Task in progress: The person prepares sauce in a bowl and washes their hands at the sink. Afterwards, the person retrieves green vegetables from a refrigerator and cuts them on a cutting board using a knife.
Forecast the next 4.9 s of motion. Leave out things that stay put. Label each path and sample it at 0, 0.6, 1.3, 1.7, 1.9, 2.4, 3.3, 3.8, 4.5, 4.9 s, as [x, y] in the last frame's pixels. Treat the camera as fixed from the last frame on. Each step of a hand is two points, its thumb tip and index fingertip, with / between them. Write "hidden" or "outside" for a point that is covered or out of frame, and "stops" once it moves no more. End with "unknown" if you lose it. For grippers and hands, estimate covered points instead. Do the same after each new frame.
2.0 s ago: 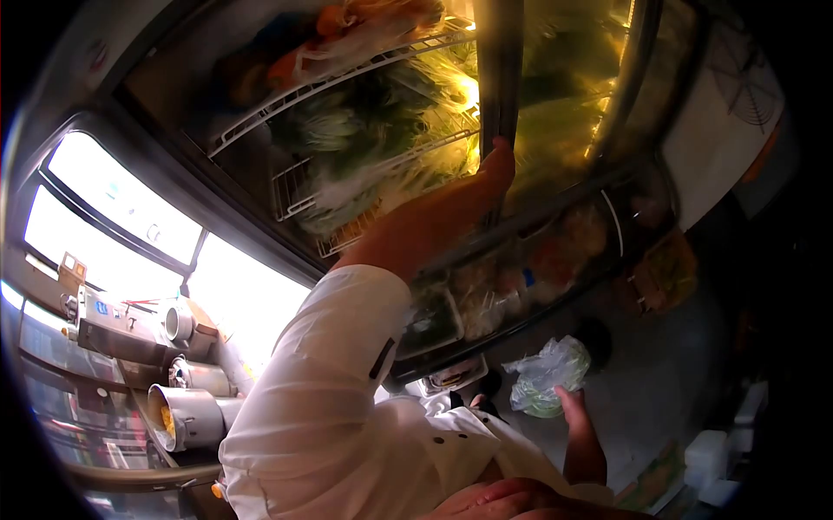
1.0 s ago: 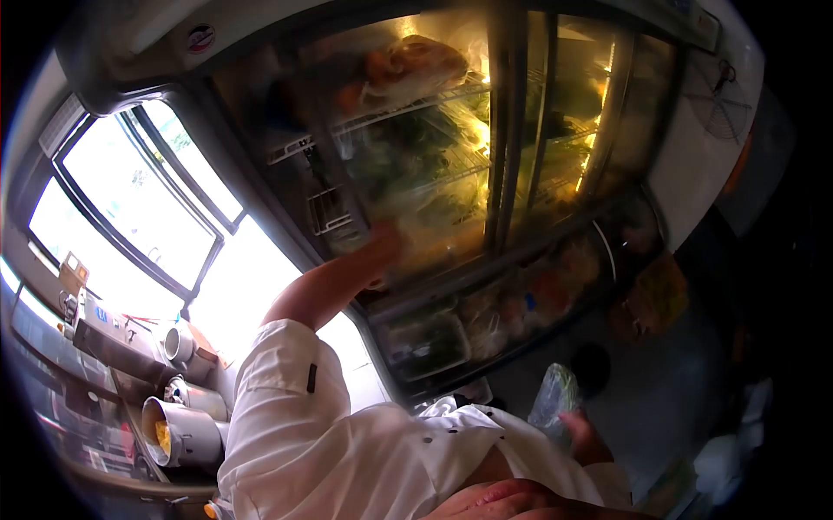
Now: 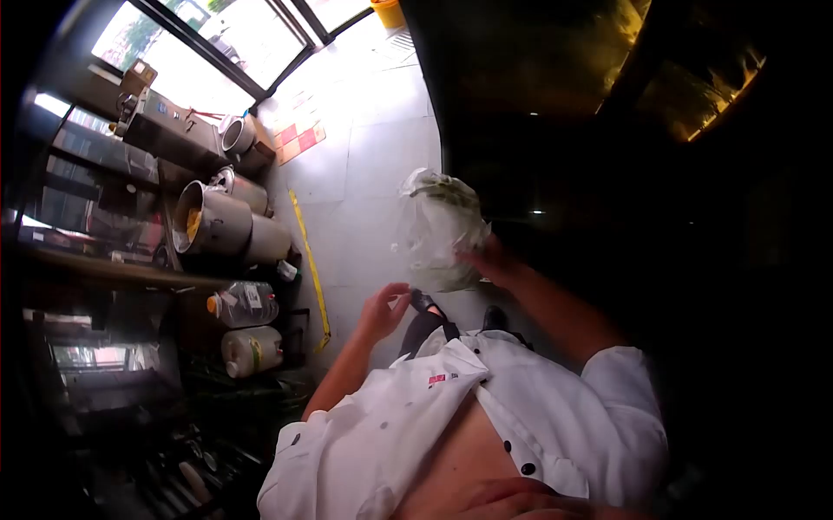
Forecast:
clear plastic bag: [440, 231] [221, 420] [217, 498] [208, 504] [194, 496] [167, 479] [158, 462] [154, 457] [148, 464] [146, 476]
bunch of long green beans: [445, 227] [246, 394] [222, 485] [208, 495] [194, 489] [167, 476] [168, 481] [189, 497] [189, 486] [198, 488]
left hand: [400, 303]/[395, 290] [268, 471]/[263, 463] [235, 509]/[234, 506] [208, 510]/[207, 506] [188, 500]/[187, 496] [160, 480]/[159, 479] [165, 489]/[165, 491] [171, 506]/[172, 508] [180, 484]/[180, 488] [162, 474]/[165, 471]
right hand: [447, 254]/[447, 243] [213, 392]/[205, 395] [211, 490]/[218, 496] [202, 494]/[206, 495] [187, 483]/[193, 483] [164, 472]/[170, 473] [134, 447]/[136, 449] [134, 446]/[135, 449] [132, 452]/[133, 455] [135, 470]/[138, 473]

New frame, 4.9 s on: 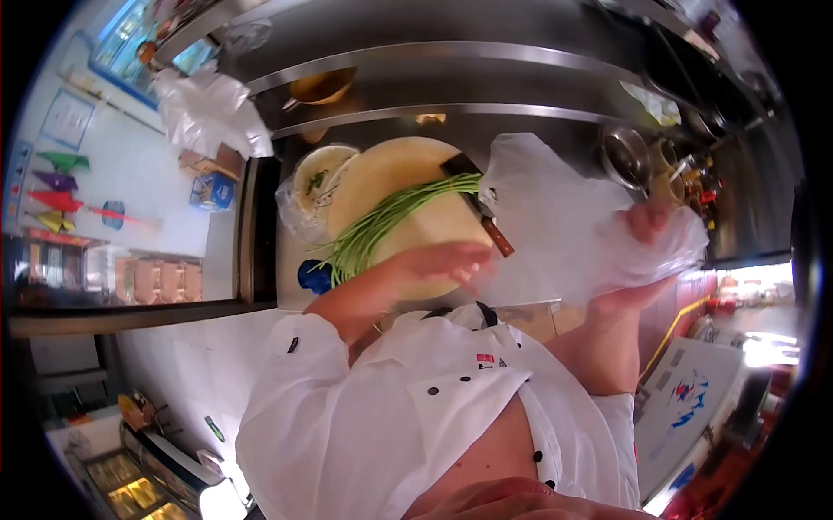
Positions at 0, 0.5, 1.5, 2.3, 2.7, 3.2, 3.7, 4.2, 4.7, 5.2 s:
clear plastic bag: [573, 227] [293, 212] [347, 242] [314, 137] [309, 139] stops
rectangular metal tray: hidden hidden hidden hidden [706, 86] [706, 86] [712, 95] [723, 103] [741, 207] [629, 284]
left hand: [485, 255]/[498, 253] [268, 234]/[290, 208] [343, 273]/[334, 247] [309, 135]/[306, 135] [310, 150]/[301, 138] [357, 198]/[356, 185] [504, 323]/[503, 316] [496, 354]/[488, 344] [545, 309]/[543, 299] [604, 307]/[598, 316]
right hand: [678, 234]/[653, 226] [369, 256]/[363, 243] [340, 265]/[333, 257] [469, 298]/[466, 298] [498, 309]/[496, 309] [673, 183]/[666, 189] [718, 106]/[720, 115] [739, 101]/[744, 115] [742, 274]/[750, 289] [599, 340]/[609, 343]

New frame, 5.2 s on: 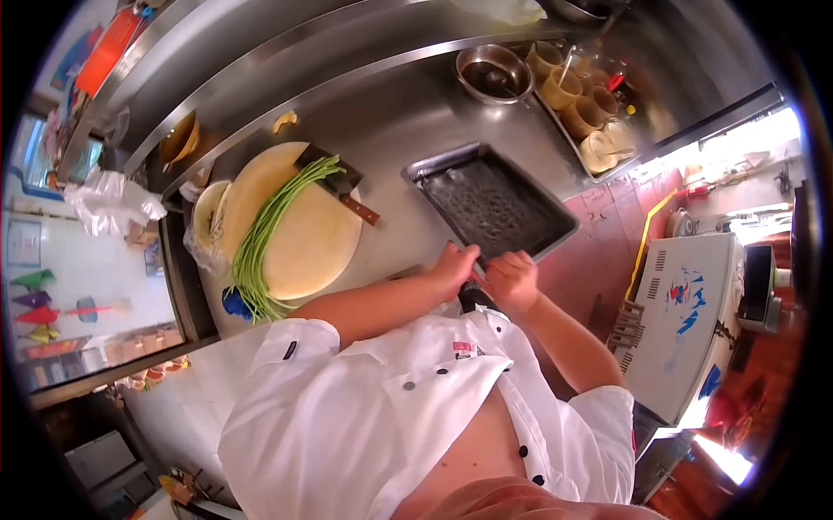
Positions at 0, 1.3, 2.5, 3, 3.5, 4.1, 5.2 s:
bunch of long green beans: [260, 230] [265, 225] [246, 237] [101, 355] [264, 256] [276, 257] [276, 257]
rectangular metal tray: [489, 205] [411, 193] stops
left hand: [478, 241]/[478, 253] [287, 198]/[282, 187] [219, 267]/[221, 252] [75, 322]/[72, 316] [279, 233]/[271, 220] [285, 246]/[289, 234] [116, 219]/[105, 209]
right hand: [482, 280]/[494, 280] [344, 252]/[348, 244] [259, 139]/[263, 133] [349, 214]/[351, 208] [363, 225]/[366, 221] [285, 240]/[289, 229] [268, 236]/[269, 227]

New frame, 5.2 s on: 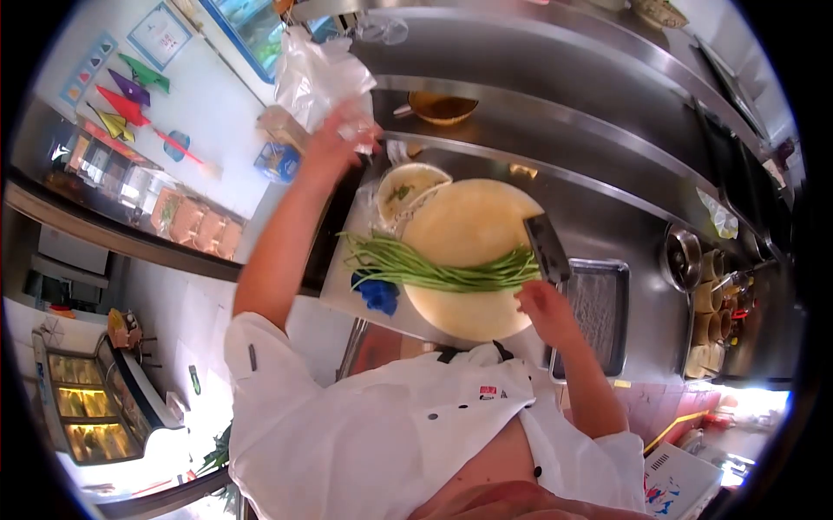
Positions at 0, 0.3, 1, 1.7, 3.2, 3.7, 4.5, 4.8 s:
cleaver with wooden handle: [548, 251] [548, 251] [550, 253] [553, 254] [549, 254] [543, 261] [533, 266] [534, 265]
left hand: [370, 129]/[353, 102] [299, 6]/outside [398, 170]/[396, 155] [491, 287]/[489, 251] [507, 276]/[507, 252] [517, 269]/[510, 249] [517, 247]/[517, 244] [517, 245]/[517, 243]
right hand: [525, 298]/[525, 287] [540, 322]/[542, 314] [548, 323]/[548, 315] [561, 297]/[574, 277] [562, 285]/[569, 288] [556, 293]/[562, 299] [551, 299]/[555, 305] [553, 299]/[556, 306]

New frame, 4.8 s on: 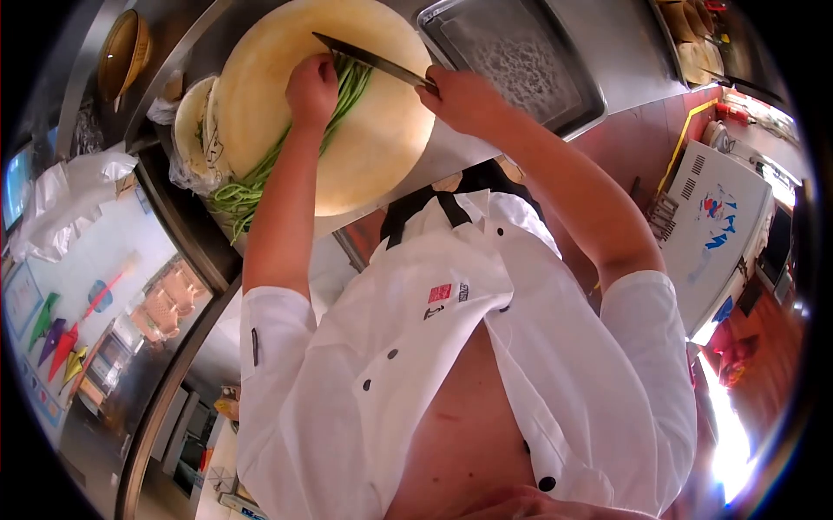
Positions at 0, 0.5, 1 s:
left hand: [328, 61]/[328, 58] [339, 87]/[328, 84] [336, 90]/[326, 86]

